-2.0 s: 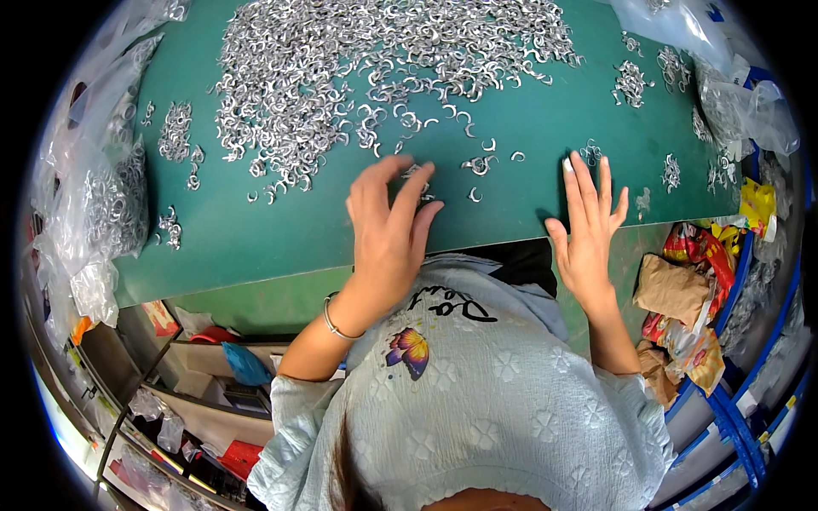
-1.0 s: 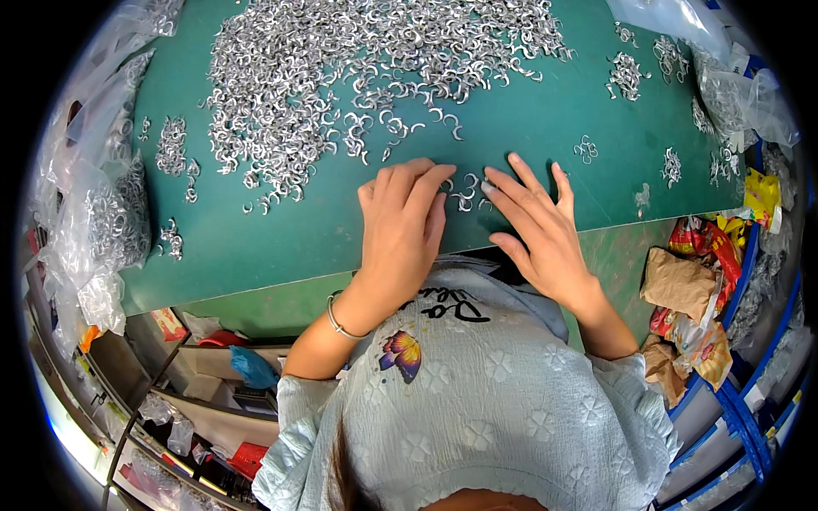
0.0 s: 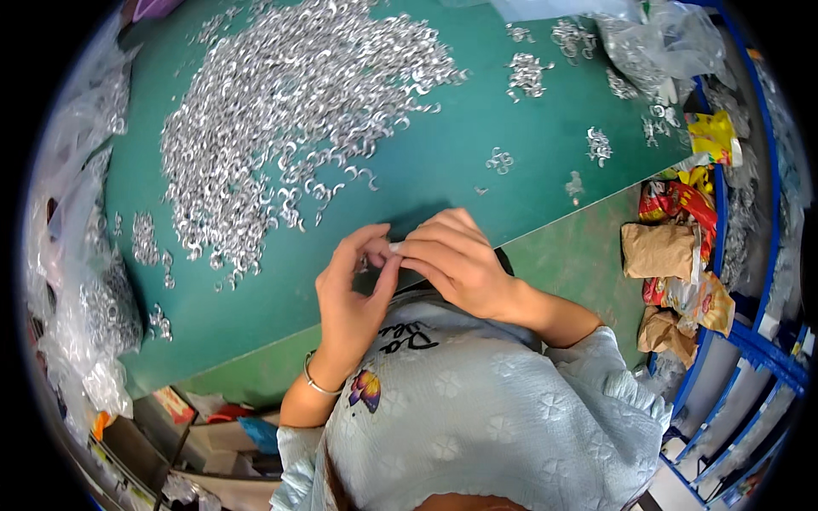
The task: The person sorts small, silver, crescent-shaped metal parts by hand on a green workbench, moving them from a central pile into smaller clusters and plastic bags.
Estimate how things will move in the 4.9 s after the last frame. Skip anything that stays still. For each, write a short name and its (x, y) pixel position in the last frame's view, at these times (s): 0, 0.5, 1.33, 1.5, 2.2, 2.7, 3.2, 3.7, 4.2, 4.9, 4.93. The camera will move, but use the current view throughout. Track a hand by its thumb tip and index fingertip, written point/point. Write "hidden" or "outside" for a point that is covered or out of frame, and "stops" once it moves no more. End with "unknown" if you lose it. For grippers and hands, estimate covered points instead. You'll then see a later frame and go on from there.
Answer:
small bunch of silver crescent parts: hidden hidden (373, 238) (374, 243) (376, 253) (376, 253) (369, 253) (365, 254) (366, 255) (335, 279) (329, 283)
left hand: (392, 259)/(384, 229) (413, 266)/(422, 236) (418, 270)/(425, 244) (383, 273)/(389, 251) (360, 286)/(331, 253) (381, 284)/(340, 240) (349, 277)/(340, 244) (372, 281)/(343, 241) (362, 279)/(352, 261) (336, 299)/(318, 273) (330, 300)/(312, 277)
right hand: (408, 267)/(401, 247) (535, 109)/(540, 101) (493, 201)/(494, 180) (497, 194)/(499, 175) (403, 248)/(397, 230) (403, 248)/(377, 225) (387, 265)/(361, 237) (392, 259)/(366, 236) (386, 262)/(365, 243) (351, 289)/(329, 271) (346, 292)/(324, 275)

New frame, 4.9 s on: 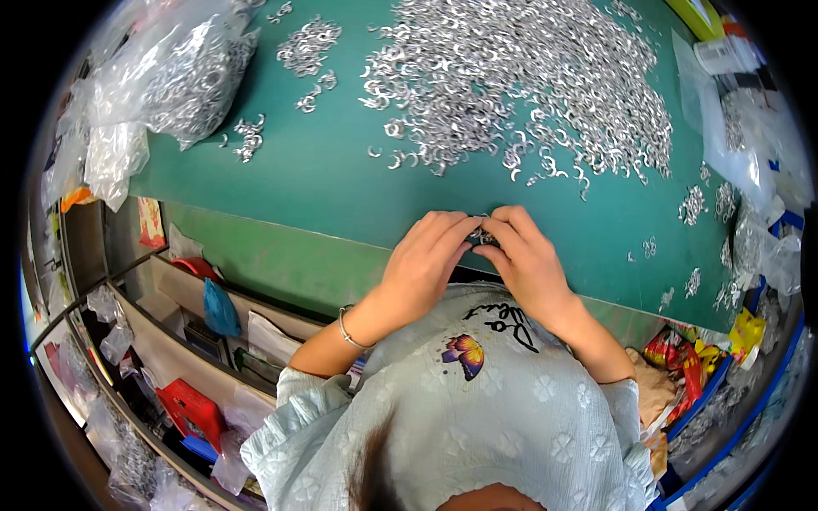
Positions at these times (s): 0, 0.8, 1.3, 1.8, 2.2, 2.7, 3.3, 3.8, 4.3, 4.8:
small bunch of silver crescent parts: (481, 235) (308, 106) (311, 78) (311, 78) (311, 78) (311, 78) (311, 78) hidden hidden hidden
handful of silver crescent parts: hidden hidden hidden (470, 101) (460, 129) (457, 135) (469, 134) (465, 140) (458, 135) (460, 133)
left hand: (462, 248)/(476, 218) (310, 118)/(302, 88) (395, 183)/(401, 134) (438, 133)/(440, 83) (452, 181)/(479, 147) (460, 204)/(496, 170) (460, 211)/(489, 171) (452, 180)/(481, 141) (451, 218)/(470, 193) (463, 191)/(472, 173)
right hand: (481, 252)/(482, 224) (324, 109)/(318, 94) (439, 179)/(419, 148) (554, 122)/(542, 103) (483, 172)/(478, 120) (534, 216)/(537, 166) (548, 236)/(563, 184) (516, 247)/(531, 184) (530, 265)/(550, 199) (534, 257)/(548, 204)

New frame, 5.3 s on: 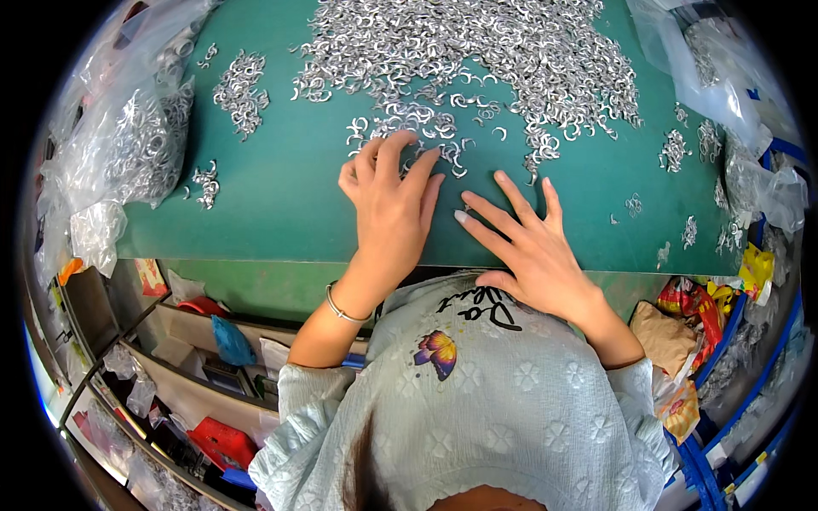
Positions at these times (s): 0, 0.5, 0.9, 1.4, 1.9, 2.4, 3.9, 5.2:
left hand: (427, 180)/(435, 152) (426, 197)/(438, 179) (432, 219)/(447, 197) (461, 231)/(477, 210) (470, 234)/(477, 203) (445, 235)/(459, 214) (455, 240)/(464, 217) (429, 233)/(450, 216)
right hand: (478, 279)/(463, 218) (516, 229)/(517, 173) (520, 231)/(522, 176) (515, 239)/(516, 198) (523, 235)/(525, 213) (653, 176)/(656, 174) (516, 231)/(521, 186) (575, 213)/(581, 208)

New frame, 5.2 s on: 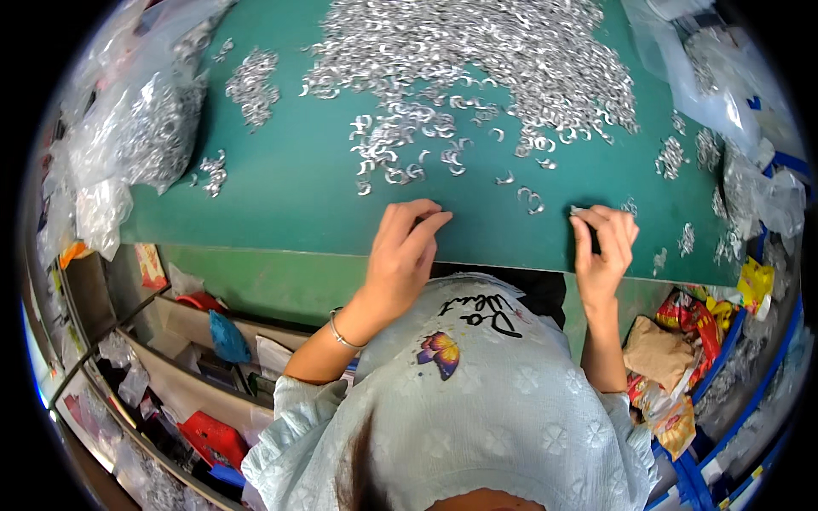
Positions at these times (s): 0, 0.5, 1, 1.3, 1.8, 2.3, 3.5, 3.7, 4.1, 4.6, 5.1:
pinch of silver crescent parts: hidden hidden hidden hidden hidden hidden (570, 175) (555, 178) (538, 173) (527, 225) (501, 188)
left hand: (429, 232)/(450, 215) (353, 228)/(360, 213) (334, 218)/(340, 203) (493, 211)/(519, 207) (648, 162)/(664, 157) (507, 226)/(523, 192) (529, 244)/(545, 232) (509, 241)/(528, 230) (496, 203)/(513, 176) (499, 235)/(509, 206) (475, 223)/(492, 212)
right hand: (573, 219)/(578, 214) (578, 205)/(581, 199) (552, 211)/(559, 199) (617, 226)/(626, 219) (631, 221)/(646, 211) (568, 224)/(578, 202) (566, 185)/(569, 167) (555, 191)/(556, 179) (545, 186)/(549, 175) (532, 228)/(536, 220) (513, 202)/(510, 184)

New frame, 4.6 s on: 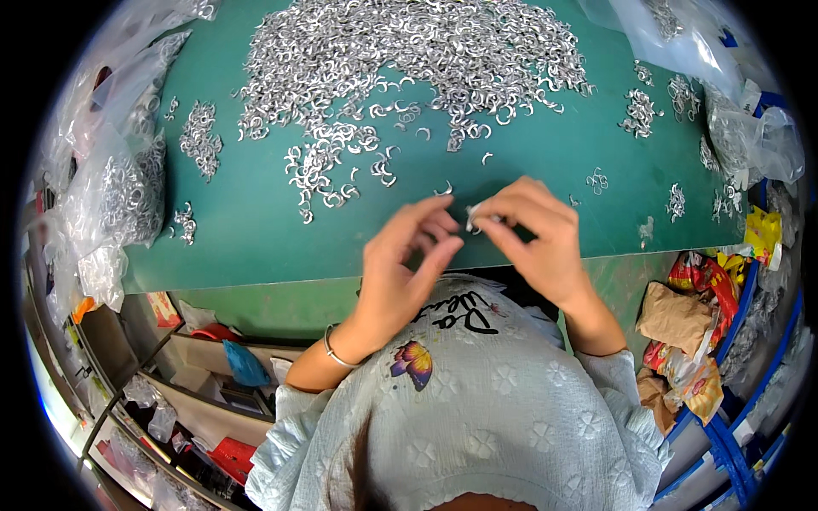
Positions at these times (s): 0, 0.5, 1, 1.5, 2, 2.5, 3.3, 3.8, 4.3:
pinch of silver crescent parts: (472, 220) (441, 185) (470, 205) (516, 189) (648, 131) (641, 160) (627, 209) hidden hidden
left hand: (445, 236)/(450, 204) (417, 229)/(437, 212) (430, 232)/(448, 217) (423, 235)/(438, 212) (414, 233)/(432, 211) (451, 213)/(470, 183) (630, 126)/(625, 82) (516, 168)/(550, 181) (183, 236)/(177, 220)
right hand: (479, 222)/(479, 213) (458, 197)/(449, 180) (490, 198)/(468, 208) (541, 180)/(514, 182) (666, 135)/(654, 122) (586, 189)/(565, 192) (626, 216)/(621, 188) (543, 252)/(541, 202) (525, 207)/(515, 193)

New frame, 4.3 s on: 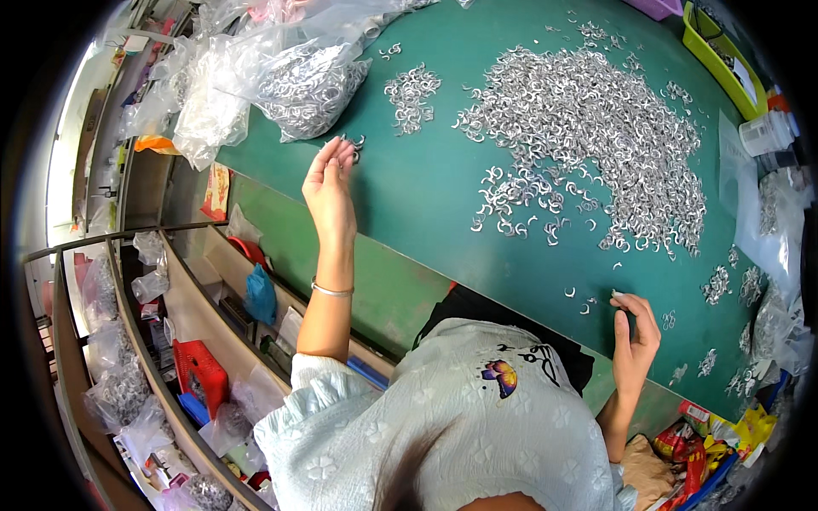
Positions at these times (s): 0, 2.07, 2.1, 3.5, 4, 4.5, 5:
left hand: (335, 156)/(335, 140) (556, 308)/(567, 295) (555, 307)/(567, 294) (545, 296)/(563, 292) (552, 297)/(569, 294) (548, 296)/(565, 292) (549, 292)/(565, 288)
right hand: (618, 312)/(617, 299) (597, 303)/(603, 300) (604, 302)/(610, 299) (639, 334)/(649, 328) (631, 326)/(633, 322) (658, 340)/(659, 336) (648, 342)/(651, 339)

